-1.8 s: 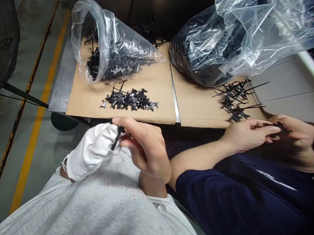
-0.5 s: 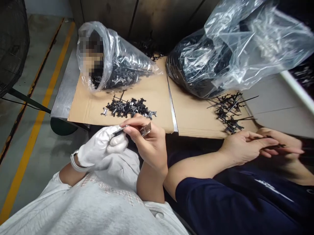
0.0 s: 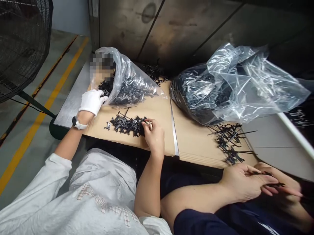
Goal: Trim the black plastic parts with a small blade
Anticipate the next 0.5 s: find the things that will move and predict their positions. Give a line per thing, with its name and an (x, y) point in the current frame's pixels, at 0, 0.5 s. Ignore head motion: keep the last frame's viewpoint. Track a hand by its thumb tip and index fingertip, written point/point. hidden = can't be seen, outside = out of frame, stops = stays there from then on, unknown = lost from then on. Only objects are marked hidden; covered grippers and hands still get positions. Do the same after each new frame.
small metal blade: (150, 125) (155, 129)

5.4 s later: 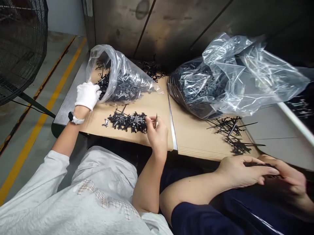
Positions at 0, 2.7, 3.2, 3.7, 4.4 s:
small metal blade: (156, 121) (134, 155) (158, 159) (154, 148) (145, 118)
black plastic part: hidden hidden hidden (126, 148) (137, 117)
right hand: (145, 115)/(146, 121) (125, 158)/(117, 140) (132, 145)/(125, 137) (132, 143)/(130, 150) (135, 113)/(138, 120)

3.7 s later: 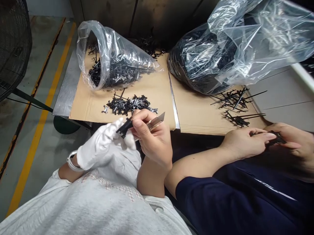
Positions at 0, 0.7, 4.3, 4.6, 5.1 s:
small metal blade: (155, 121) (146, 100) (145, 119) (141, 112) (145, 101)
black plastic part: (126, 127) (137, 100) hidden hidden hidden
black plastic part: hidden hidden (120, 127) (121, 117) (138, 101)
right hand: (131, 118)/(131, 129) (135, 96)/(138, 103) (122, 117)/(121, 124) (125, 107)/(128, 117) (136, 99)/(138, 104)

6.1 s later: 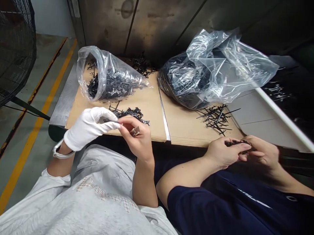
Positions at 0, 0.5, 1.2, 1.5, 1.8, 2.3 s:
small metal blade: (135, 131) (126, 144) (115, 146) stops
black plastic part: (108, 121) (113, 128) (109, 142) (109, 145) stops
left hand: (126, 122)/(116, 121) (100, 112)/(112, 122) (115, 112)/(101, 137) (112, 117)/(103, 139) (107, 117)/(102, 139) (111, 116)/(101, 141)
right hand: (116, 124)/(115, 127) (112, 134)/(113, 133) (113, 152)/(105, 122) (110, 152)/(104, 131) (108, 152)/(100, 136) (108, 151)/(99, 138)

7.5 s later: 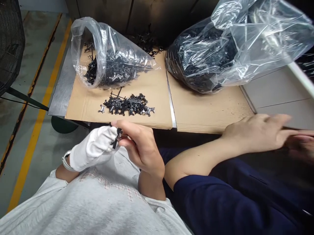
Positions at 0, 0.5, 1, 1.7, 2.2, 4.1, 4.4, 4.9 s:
small metal blade: (125, 136) (137, 136) (135, 117) (128, 112) (129, 114) (143, 135) (149, 129) (138, 129)
black plastic part: (117, 136) (117, 134) (112, 118) (120, 109) hidden hidden hidden hidden
black plastic part: hidden hidden hidden hidden hidden (116, 116) (118, 121) (118, 125)
left hand: (124, 130)/(114, 144) (119, 129)/(114, 144) (112, 111)/(106, 126) (93, 93)/(91, 95) (94, 75)/(92, 77) (119, 111)/(125, 124) (123, 114)/(122, 119) (121, 115)/(117, 131)
right hand: (117, 142)/(104, 126) (114, 145)/(109, 125) (114, 114)/(118, 121) (120, 109)/(119, 110) (120, 111)/(118, 112) (124, 125)/(125, 115) (126, 119)/(125, 119) (126, 133)/(117, 115)

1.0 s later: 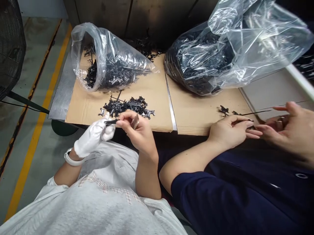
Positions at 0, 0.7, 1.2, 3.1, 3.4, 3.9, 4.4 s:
small metal blade: (135, 121) (128, 116) (129, 118) (143, 140) (149, 134) (137, 134) (123, 137)
black plastic part: (111, 122) (120, 112) hidden hidden hidden hidden hidden
black plastic part: hidden hidden hidden (116, 121) (117, 126) (118, 129) (118, 134)
left hand: (111, 115)/(106, 130) (93, 96)/(91, 98) (94, 79)/(92, 81) (118, 116)/(124, 128) (123, 119)/(122, 123) (121, 120)/(116, 135) (122, 121)/(122, 132)
right hand: (114, 118)/(118, 125) (119, 112)/(118, 113) (120, 115)/(117, 116) (124, 131)/(124, 120) (125, 124)/(125, 123) (126, 138)/(116, 120) (118, 140)/(108, 122)

